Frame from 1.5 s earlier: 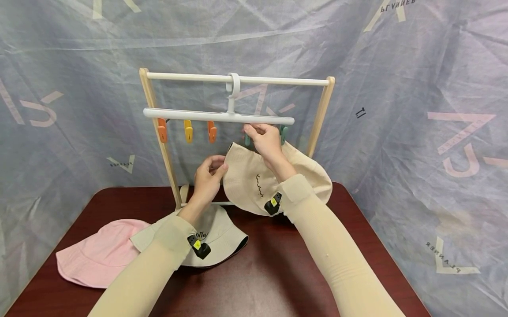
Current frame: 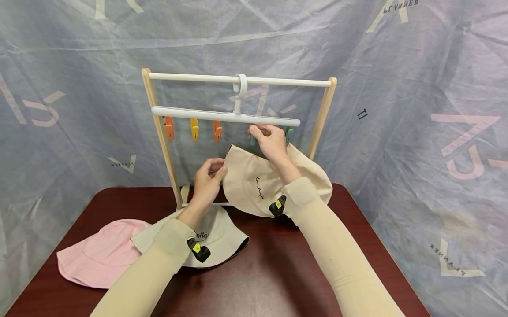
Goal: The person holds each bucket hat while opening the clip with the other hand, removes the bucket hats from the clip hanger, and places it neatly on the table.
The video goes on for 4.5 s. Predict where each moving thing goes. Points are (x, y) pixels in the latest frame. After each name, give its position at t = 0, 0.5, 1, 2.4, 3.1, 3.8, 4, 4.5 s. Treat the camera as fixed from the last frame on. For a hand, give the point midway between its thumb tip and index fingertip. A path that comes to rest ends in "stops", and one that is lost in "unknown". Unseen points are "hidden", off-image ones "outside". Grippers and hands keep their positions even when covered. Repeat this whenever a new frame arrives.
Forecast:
right hand: (251, 126) (252, 125) (253, 125) (256, 129) (280, 145) (301, 178) (299, 183) (291, 193)

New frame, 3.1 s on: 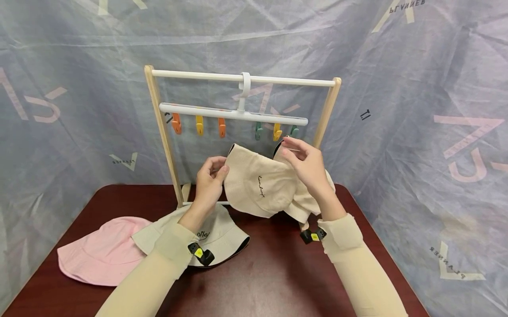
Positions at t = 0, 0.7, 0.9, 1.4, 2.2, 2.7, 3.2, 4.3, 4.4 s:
cream bucket hat with black script: (259, 182) (259, 183) (258, 182) (257, 182) (257, 183) (257, 185) (255, 192) (256, 214) (255, 215)
left hand: (227, 163) (227, 164) (226, 164) (225, 165) (222, 165) (219, 170) (213, 182) (211, 213) (212, 215)
right hand: (283, 145) (303, 178) (301, 183) (293, 193) (285, 203) (291, 200) (293, 197) (288, 203) (288, 204)

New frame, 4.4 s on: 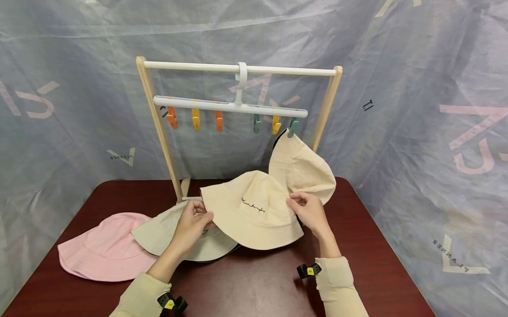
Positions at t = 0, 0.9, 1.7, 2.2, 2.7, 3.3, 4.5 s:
cream bucket hat with black script: (255, 210) (263, 215) (267, 217) (268, 220) (268, 222) stops
left hand: (210, 210) (221, 222) (224, 230) (226, 235) (227, 237) (227, 237) (224, 215)
right hand: (288, 199) (293, 200) (295, 199) (295, 202) (293, 203) (292, 204) (298, 190)

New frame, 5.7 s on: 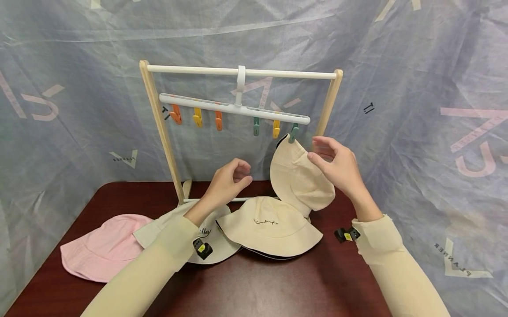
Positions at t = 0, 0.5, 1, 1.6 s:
left hand: (252, 174) (264, 159) (272, 151) (281, 145)
right hand: (312, 146) (309, 137) (302, 132) (299, 132)

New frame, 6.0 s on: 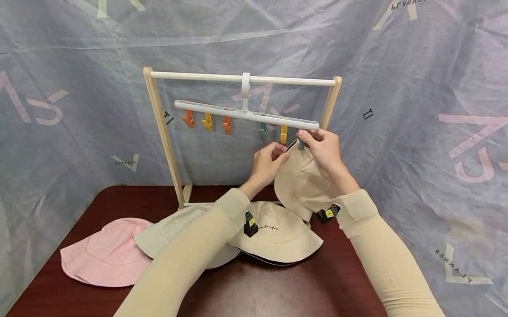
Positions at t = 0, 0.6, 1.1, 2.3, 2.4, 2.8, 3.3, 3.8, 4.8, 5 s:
left hand: (289, 152) (289, 152) (289, 152) (286, 155) (285, 155) (283, 156) (280, 158) (277, 160) stops

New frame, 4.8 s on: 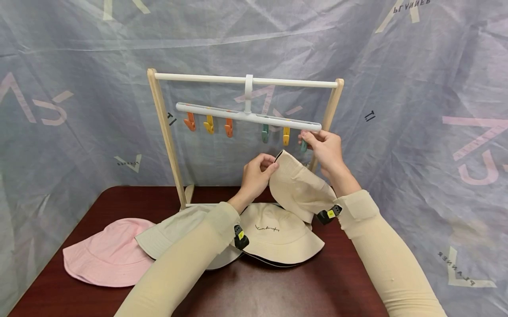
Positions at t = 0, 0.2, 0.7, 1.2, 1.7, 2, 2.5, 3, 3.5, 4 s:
right hand: (303, 132) (302, 131) (302, 131) (301, 131) (301, 132) (300, 133) (305, 134) (312, 144) (332, 161) (340, 179)

